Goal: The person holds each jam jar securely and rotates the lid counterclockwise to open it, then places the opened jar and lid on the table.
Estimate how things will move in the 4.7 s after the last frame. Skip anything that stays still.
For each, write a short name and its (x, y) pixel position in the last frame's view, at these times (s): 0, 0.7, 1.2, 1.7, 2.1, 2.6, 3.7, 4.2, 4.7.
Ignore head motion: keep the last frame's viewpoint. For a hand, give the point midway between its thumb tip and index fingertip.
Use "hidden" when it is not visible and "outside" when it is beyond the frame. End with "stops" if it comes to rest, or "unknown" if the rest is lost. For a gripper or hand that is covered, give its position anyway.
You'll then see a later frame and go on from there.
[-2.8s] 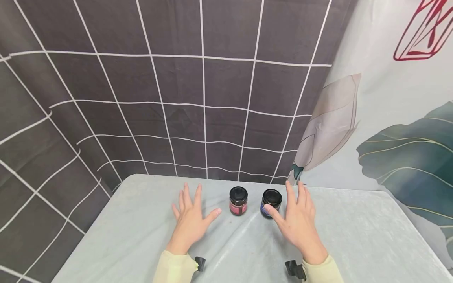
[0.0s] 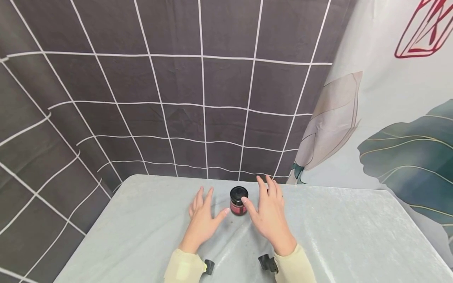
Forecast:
left hand: (222, 200) (224, 200) (226, 201) (230, 202) (232, 201) (235, 201) (240, 200) stops
right hand: (254, 188) (245, 189) stops

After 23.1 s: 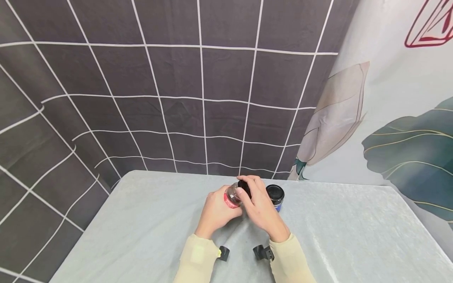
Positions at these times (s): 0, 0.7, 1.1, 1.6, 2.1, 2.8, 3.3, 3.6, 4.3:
glass jam jar with red label: (232, 197) (231, 195) (230, 194) (229, 193) (228, 192) (224, 190) (221, 189) (220, 188) (217, 187)
left hand: (242, 202) (239, 201) (238, 201) (236, 200) (234, 197) (230, 194) (229, 193) (228, 191) (224, 187)

